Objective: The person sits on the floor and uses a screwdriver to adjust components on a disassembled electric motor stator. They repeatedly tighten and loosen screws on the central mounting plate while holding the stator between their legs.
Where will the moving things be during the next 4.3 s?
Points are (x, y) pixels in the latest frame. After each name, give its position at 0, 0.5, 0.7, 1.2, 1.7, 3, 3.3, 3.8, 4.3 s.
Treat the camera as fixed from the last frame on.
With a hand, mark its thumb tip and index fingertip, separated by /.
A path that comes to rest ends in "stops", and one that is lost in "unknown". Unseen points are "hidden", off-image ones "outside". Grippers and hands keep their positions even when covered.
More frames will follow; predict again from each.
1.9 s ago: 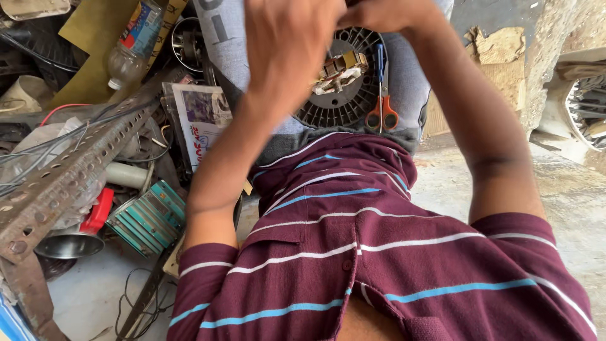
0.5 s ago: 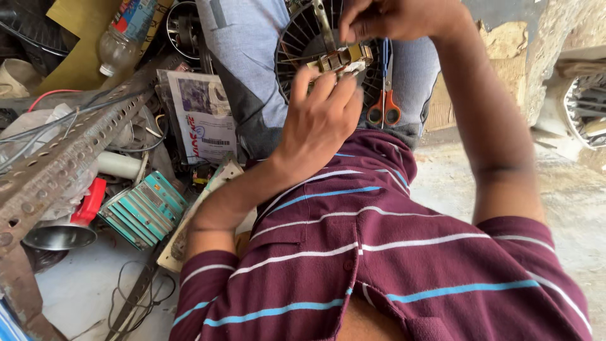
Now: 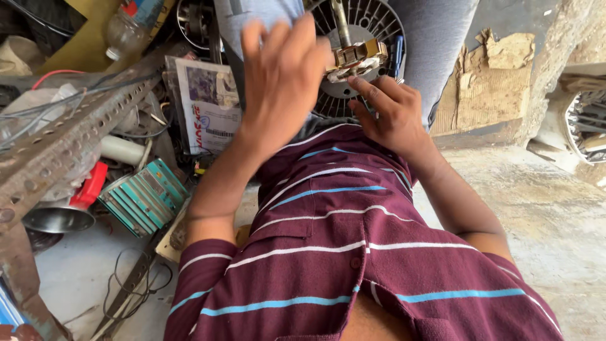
motor stator with metal shaft: (356, 60) (346, 67) (337, 61) (354, 63) (344, 67) (344, 67) (342, 64) (346, 60) (341, 63)
thin copper wire: (314, 53) (320, 50) (323, 49) hidden hidden hidden (302, 57) hidden hidden
right hand: (347, 102)/(348, 80) (347, 2)/outside (358, 33)/(352, 30) (347, 102)/(348, 74) (353, 12)/(345, 0) (345, 19)/(340, 8) (367, 38)/(359, 32) (342, 109)/(344, 78) (346, 9)/(333, 4)

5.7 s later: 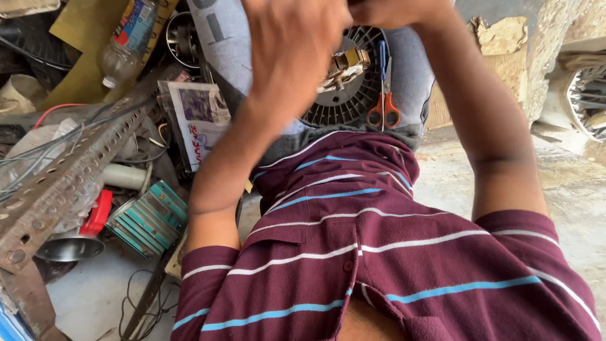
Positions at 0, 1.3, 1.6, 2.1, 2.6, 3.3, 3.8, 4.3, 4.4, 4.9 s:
motor stator with metal shaft: (343, 69) (343, 69) (331, 66) (342, 63) (340, 70) (345, 68) (332, 72) (330, 69) (330, 70) (339, 63)
left hand: (331, 15)/(324, 17) (332, 23)/(325, 39) (340, 122)/(340, 121) (314, 53)/(302, 58) (323, 13)/(315, 26) (310, 51)/(301, 58) (321, 16)/(317, 21) (342, 112)/(344, 108) (339, 118)/(343, 114) (330, 114)/(321, 124)
right hand: (338, 29)/(334, 23) (336, 24)/(338, 14) (352, 30)/(348, 26) (344, 106)/(342, 80) (331, 18)/(325, 9) (344, 100)/(342, 81) (322, 19)/(319, 10) (352, 19)/(355, 22) (366, 31)/(374, 40) (345, 103)/(343, 85)

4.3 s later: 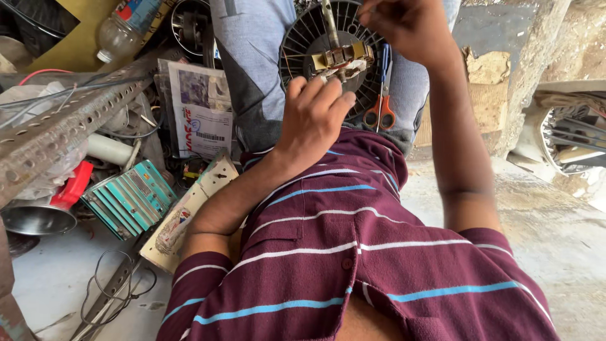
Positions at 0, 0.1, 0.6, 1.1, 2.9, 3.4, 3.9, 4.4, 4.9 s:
motor stator with metal shaft: (341, 61) (340, 62) (349, 58) (356, 61) (364, 77) (358, 70) (361, 70) (356, 71) (361, 59)
thin copper wire: hidden hidden hidden (334, 37) (356, 48) (321, 57) (320, 61) (316, 62) hidden
left hand: (348, 103)/(350, 99) (344, 109)/(348, 106) (337, 103)/(327, 112) (329, 20)/(320, 18) (342, 1)/(331, 3) (366, 122)/(365, 106) (395, 125)/(398, 73) (354, 143)/(356, 117) (344, 30)/(334, 28)
right hand: (365, 18)/(368, 21) (378, 29)/(385, 37) (350, 97)/(351, 78) (352, 99)/(354, 72) (358, 44)/(360, 37) (372, 52)/(366, 51) (365, 40)/(364, 42) (374, 36)/(377, 37) (357, 97)/(360, 73)

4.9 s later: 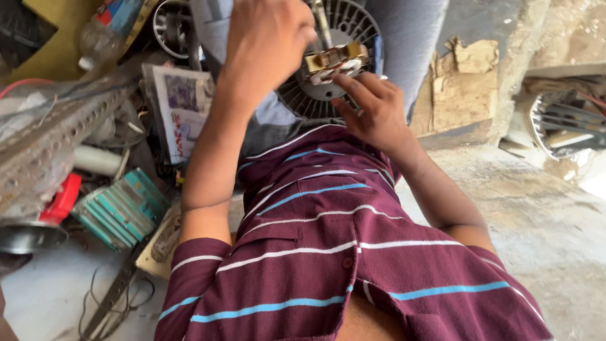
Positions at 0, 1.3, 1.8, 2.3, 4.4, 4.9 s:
motor stator with metal shaft: (336, 63) (326, 68) (331, 66) (325, 67) (324, 64) (327, 57)
left hand: (318, 34)/(307, 32) (323, 134)/(317, 126) unknown
right hand: (333, 100)/(335, 77) (334, 88)/(330, 79) (342, 76)/(352, 72) (339, 33)/(336, 32) (341, 41)/(345, 41) (329, 101)/(332, 74)

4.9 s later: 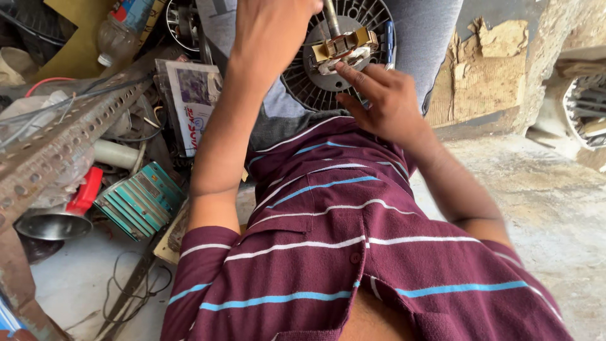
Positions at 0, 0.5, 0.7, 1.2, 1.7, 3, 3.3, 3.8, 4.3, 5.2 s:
motor stator with metal shaft: (344, 50) (344, 59) (344, 63) (346, 60) (340, 65) (340, 65) (340, 65) (334, 61) (335, 61) (333, 54)
left hand: (313, 4)/(305, 6) (336, 50)/(339, 55) (349, 122)/(350, 114) (318, 27)/(308, 29) (343, 27)/(341, 34) unknown

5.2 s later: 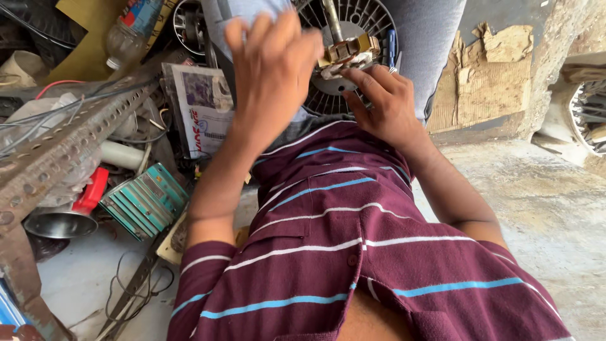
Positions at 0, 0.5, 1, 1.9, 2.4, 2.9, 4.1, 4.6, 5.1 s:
motor stator with metal shaft: (347, 56) (351, 59) (351, 59) (345, 56) (338, 63) (338, 63) (330, 59) (354, 71) (354, 71)
right hand: (344, 94)/(345, 74) (370, 14)/(372, 14) (342, 23)/(342, 20) (348, 94)/(348, 72) (333, 11)/(332, 5) (354, 35)/(352, 26) (330, 104)/(333, 78) (349, 30)/(345, 25) (344, 25)/(340, 18)

